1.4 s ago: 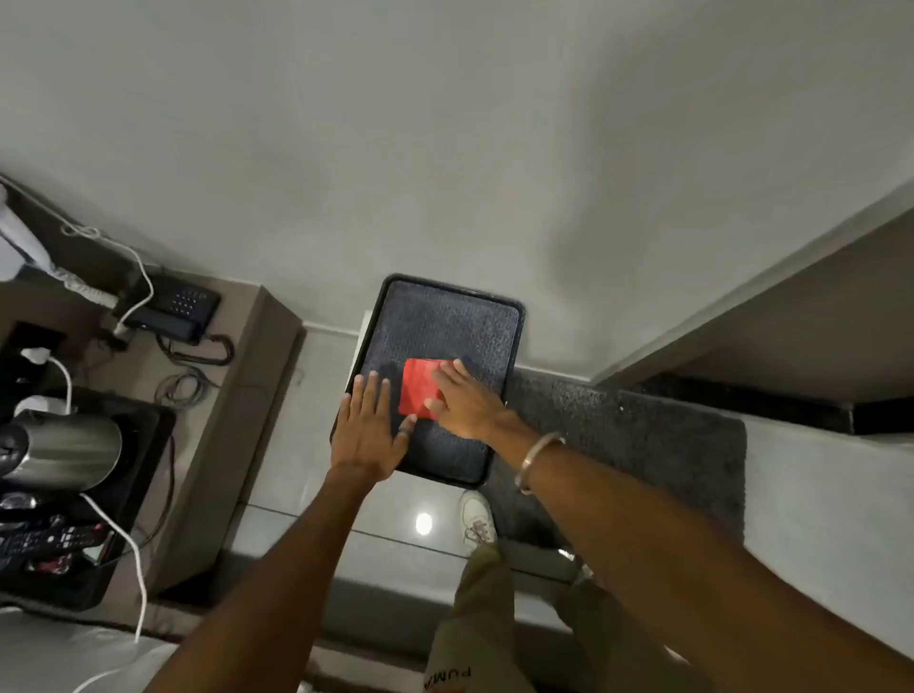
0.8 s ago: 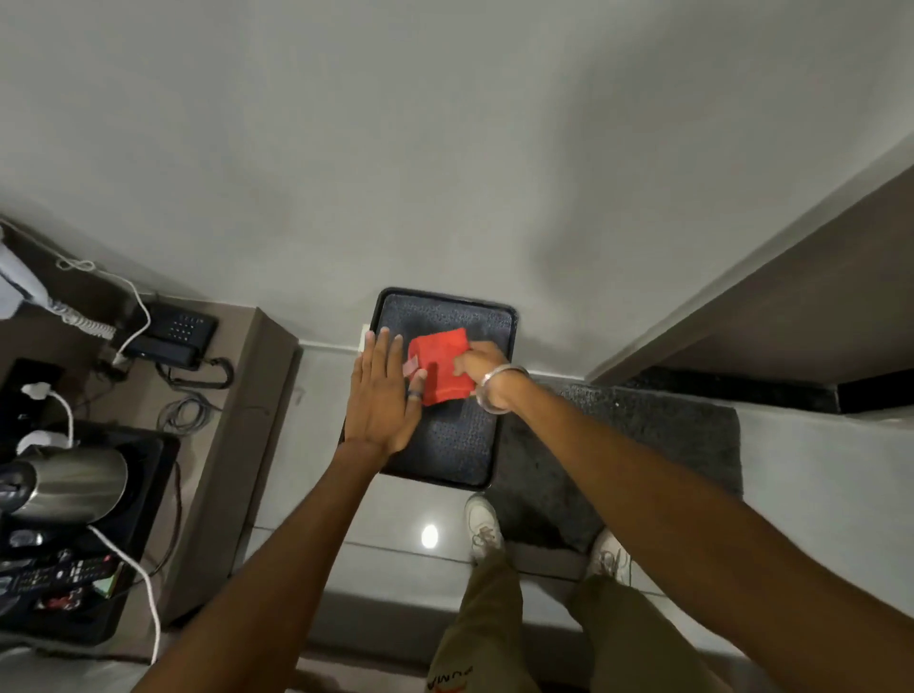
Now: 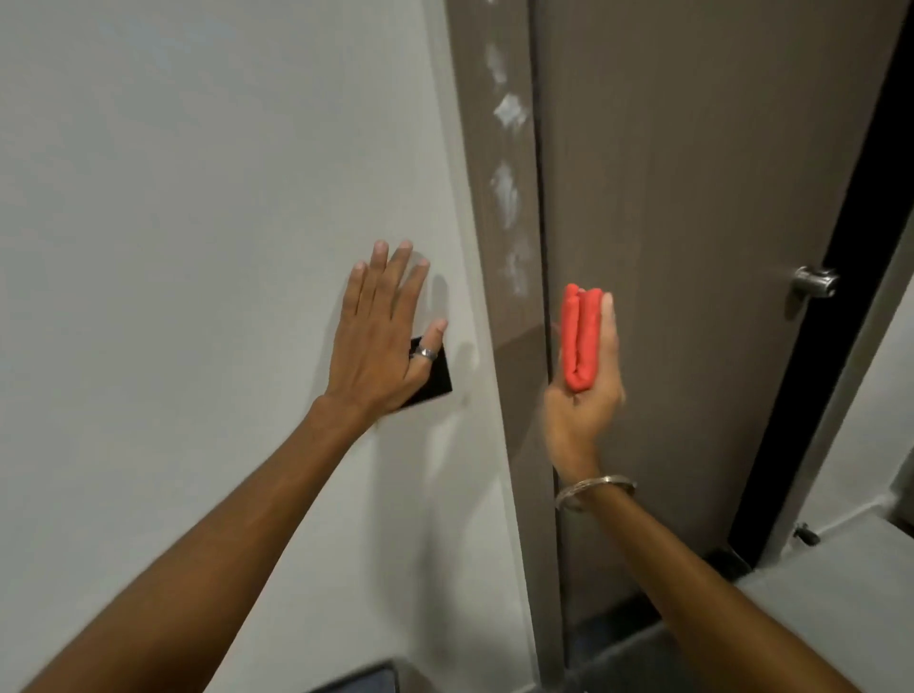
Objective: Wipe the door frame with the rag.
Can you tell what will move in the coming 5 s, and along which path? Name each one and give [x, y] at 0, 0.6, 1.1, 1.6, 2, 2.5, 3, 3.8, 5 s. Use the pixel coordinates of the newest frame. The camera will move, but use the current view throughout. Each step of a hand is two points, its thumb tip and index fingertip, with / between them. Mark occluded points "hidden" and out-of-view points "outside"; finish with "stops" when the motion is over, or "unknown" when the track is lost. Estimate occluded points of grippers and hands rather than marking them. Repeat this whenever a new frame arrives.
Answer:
red folded rag: [581, 337] [520, 292] [526, 204] [506, 235] [508, 152] [504, 110] outside outside outside
left hand: [436, 316]/[413, 257] [414, 158]/[376, 79] [421, 158]/[382, 73] [421, 159]/[382, 74] [421, 157]/[384, 71] [389, 89]/outside outside outside outside
right hand: [551, 363]/[601, 303] [499, 340]/[483, 300] [495, 256]/[494, 199] [480, 295]/[457, 252] [480, 217]/[460, 158] [473, 165]/[453, 95] [452, 69]/outside outside outside

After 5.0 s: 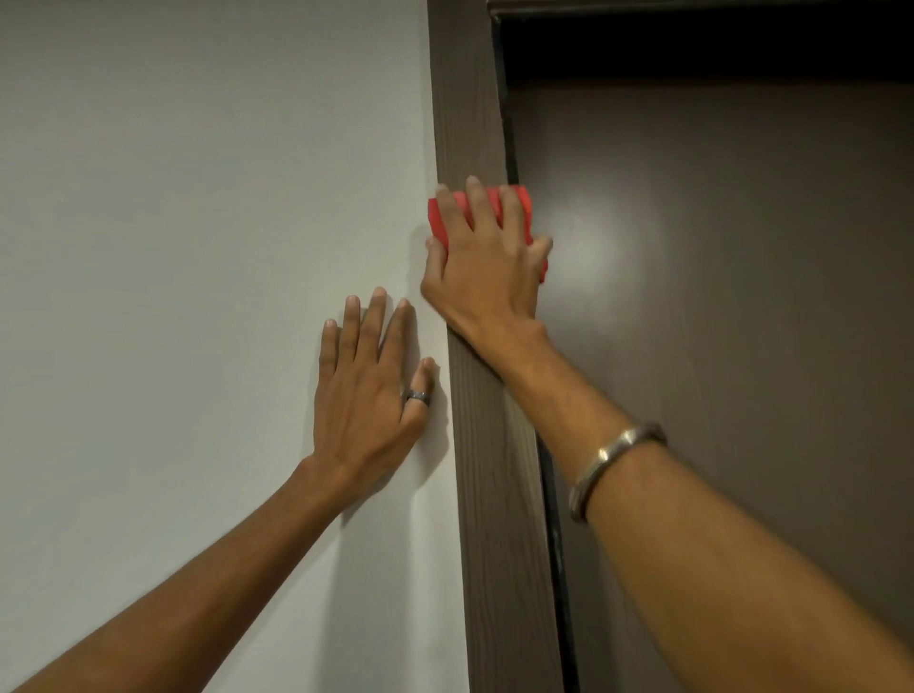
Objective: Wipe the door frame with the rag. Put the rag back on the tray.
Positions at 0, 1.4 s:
right hand: [432, 247]/[448, 194] outside

